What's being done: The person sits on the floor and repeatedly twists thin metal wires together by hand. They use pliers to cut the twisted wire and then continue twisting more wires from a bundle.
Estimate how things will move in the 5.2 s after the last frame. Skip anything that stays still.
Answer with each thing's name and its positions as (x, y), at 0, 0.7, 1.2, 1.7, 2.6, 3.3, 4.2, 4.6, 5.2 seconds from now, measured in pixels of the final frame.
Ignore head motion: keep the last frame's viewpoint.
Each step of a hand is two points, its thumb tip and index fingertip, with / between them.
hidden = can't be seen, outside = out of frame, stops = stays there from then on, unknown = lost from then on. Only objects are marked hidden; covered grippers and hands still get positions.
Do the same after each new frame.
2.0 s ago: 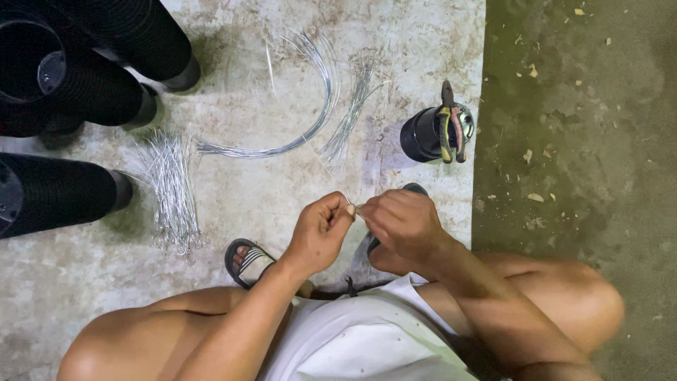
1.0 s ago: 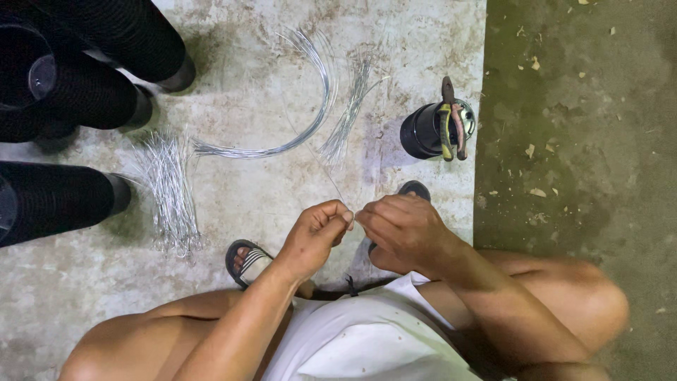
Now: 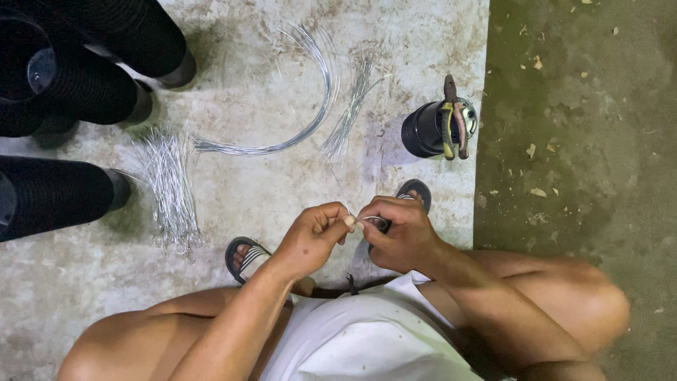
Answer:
thin silver wire strands: (349, 210) (361, 203) (405, 201) (372, 168) (308, 161) (288, 130) (348, 130) (357, 132) (379, 156)
left hand: (353, 220)/(352, 232) (347, 214)/(349, 203) (358, 228)/(358, 226) (330, 210)/(338, 208) (309, 186)/(320, 184) (292, 178)/(304, 170) (316, 194)/(327, 198) (313, 194)/(321, 201) (335, 198)/(354, 190)
right hand: (363, 228)/(362, 224) (373, 199)/(377, 211) (448, 164)/(457, 181) (433, 111)/(428, 124) (348, 176)/(346, 167) (321, 223)/(313, 217) (379, 86)/(391, 47) (397, 84)/(392, 73) (415, 78)/(415, 70)

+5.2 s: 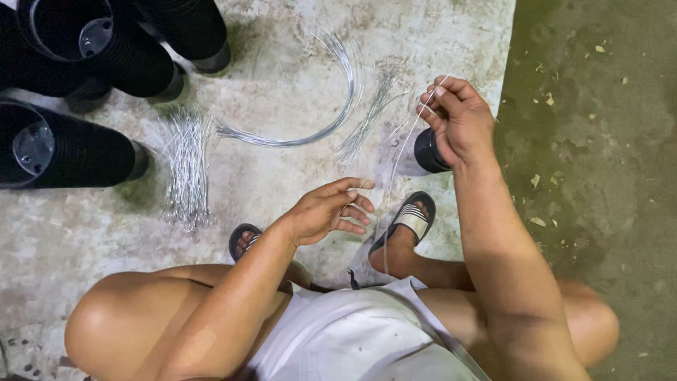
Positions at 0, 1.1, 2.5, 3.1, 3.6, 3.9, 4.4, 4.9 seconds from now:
thin silver wire strands: (398, 159) (386, 157) (382, 150) (377, 152) (373, 136) (371, 137) (375, 138) (402, 130)
left hand: (353, 193)/(371, 188) (361, 195)/(371, 202) (356, 183)/(369, 186) (353, 185)/(367, 191) (344, 174)/(357, 179) (340, 171)/(351, 179) (342, 180)/(348, 187) (318, 189)/(325, 177)
right hand: (440, 90)/(441, 83) (431, 87)/(439, 64) (433, 83)/(434, 78) (423, 85)/(424, 82) (422, 84)/(426, 81) (418, 81)/(422, 78) (427, 92)/(409, 93) (428, 117)/(414, 108)

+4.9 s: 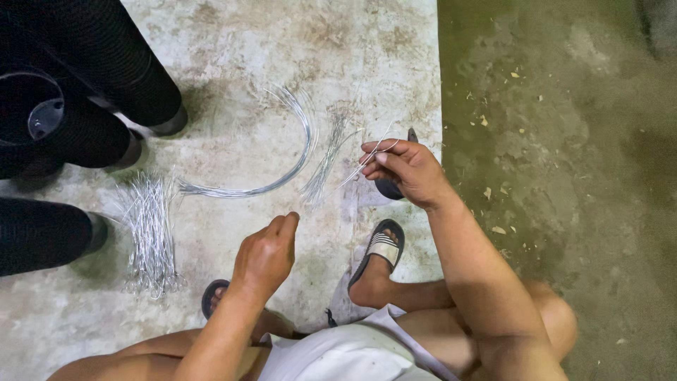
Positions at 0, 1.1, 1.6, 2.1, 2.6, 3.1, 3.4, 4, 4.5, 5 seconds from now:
thin silver wire strands: (359, 169) (352, 201) (324, 208) (321, 214) (324, 216) (323, 220) (323, 218) (325, 221) (322, 220) (316, 224)
left hand: (287, 232)/(293, 220) (308, 248)/(311, 262) (321, 219)/(318, 208) (318, 224)/(316, 212) (315, 223)/(315, 215) (312, 230)/(316, 218) (313, 225)/(314, 219) (318, 226)/(321, 225) (315, 224)/(320, 222) (314, 229)/(313, 223)
right hand: (380, 156)/(367, 149) (391, 170)/(387, 167) (334, 199)/(332, 202) (328, 210)/(326, 214) (339, 210)/(335, 211) (344, 213)/(334, 214) (342, 214)/(332, 214) (338, 219)/(337, 217) (331, 226)/(330, 221) (330, 234)/(329, 227)

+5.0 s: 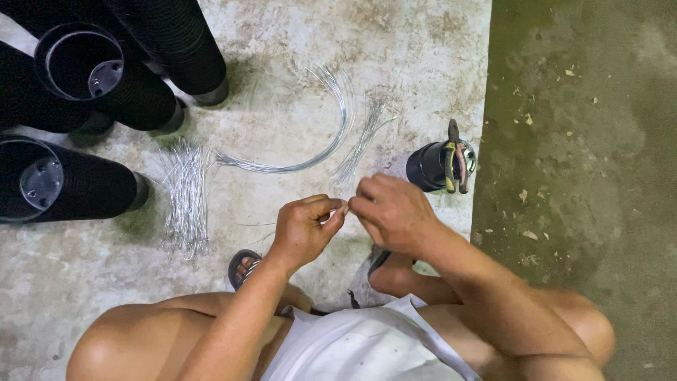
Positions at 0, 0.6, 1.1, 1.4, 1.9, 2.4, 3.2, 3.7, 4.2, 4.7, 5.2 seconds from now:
thin silver wire strands: (347, 205) (353, 215) (356, 214) (357, 214) (356, 221) (359, 223) (362, 233) (358, 226) (364, 229) (366, 240) (368, 235)
left hand: (344, 210)/(344, 205) (349, 219)/(350, 213) (349, 214)/(350, 206) (349, 223)/(353, 215) (348, 224)/(353, 219) (349, 227)/(352, 216) (354, 238)/(357, 230) (347, 234)/(352, 224) (355, 238)/(357, 233) (354, 251)/(364, 240) (356, 244)/(361, 235)
right hand: (361, 217)/(360, 210) (360, 216)/(359, 222) (366, 225)/(363, 218) (369, 218)/(369, 212) (364, 223)/(363, 228) (369, 233)/(369, 229) (368, 231)/(365, 238) (365, 238)/(359, 240) (376, 248)/(372, 230) (370, 237)/(377, 252) (382, 263)/(379, 241)

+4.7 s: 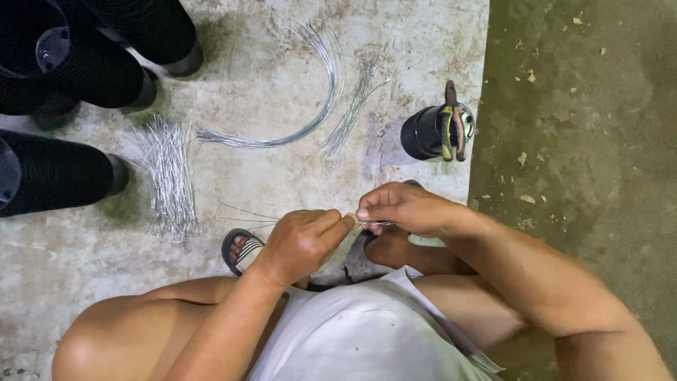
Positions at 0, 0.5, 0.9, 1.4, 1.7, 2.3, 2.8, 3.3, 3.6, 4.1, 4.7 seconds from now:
thin silver wire strands: (354, 220) (355, 215) (357, 222) (359, 226) (361, 226) (359, 228) (341, 163) (340, 187) (340, 179) (340, 201) (316, 187)
left hand: (341, 233)/(351, 221) (344, 225)/(348, 215) (341, 235)/(351, 219) (346, 237)/(354, 223) (345, 238)/(354, 222) (350, 233)/(351, 231) (351, 211)/(346, 185) (329, 200)/(334, 194) (335, 245)/(331, 238) (328, 220)/(322, 210) (328, 222)/(320, 214)
right hand: (359, 215)/(367, 230) (372, 243)/(367, 221) (366, 232)/(370, 223) (367, 232)/(370, 237) (367, 223)/(369, 233) (369, 237)/(370, 229) (359, 199)/(350, 201) (364, 173)/(355, 174) (362, 220)/(366, 218) (354, 214)/(349, 201) (330, 231)/(325, 223)

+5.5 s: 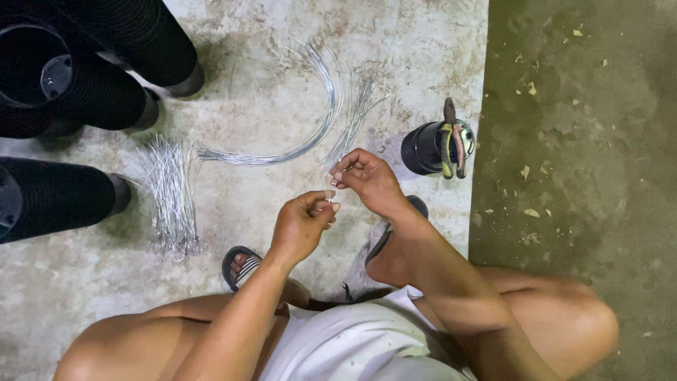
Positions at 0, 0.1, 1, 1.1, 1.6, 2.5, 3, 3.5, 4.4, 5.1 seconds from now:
pliers with yellow and pink handles: (452, 137) (452, 137) (450, 144) (449, 143) (391, 168) (332, 222) (331, 220) (331, 223) (336, 227) (338, 228)
thin silver wire strands: (336, 182) (336, 184) (382, 102) (379, 101) (373, 94) (355, 129) (349, 128) (350, 111) (352, 98) (354, 108)
left hand: (335, 210)/(333, 198) (333, 207)/(337, 197) (313, 196)/(326, 191) (311, 195)/(324, 190) (292, 188)/(308, 186) (290, 193)/(295, 186) (289, 201)/(290, 196) (295, 200)/(295, 200) (303, 198)/(312, 204) (301, 201)/(314, 208)
right hand: (338, 175)/(339, 168) (340, 175)/(341, 168) (442, 168)/(474, 150) (444, 165)/(471, 153) (386, 182)/(379, 175) (345, 234)/(337, 215) (343, 235)/(344, 228) (344, 240)/(335, 227) (346, 243)/(336, 234) (346, 241)/(338, 225)

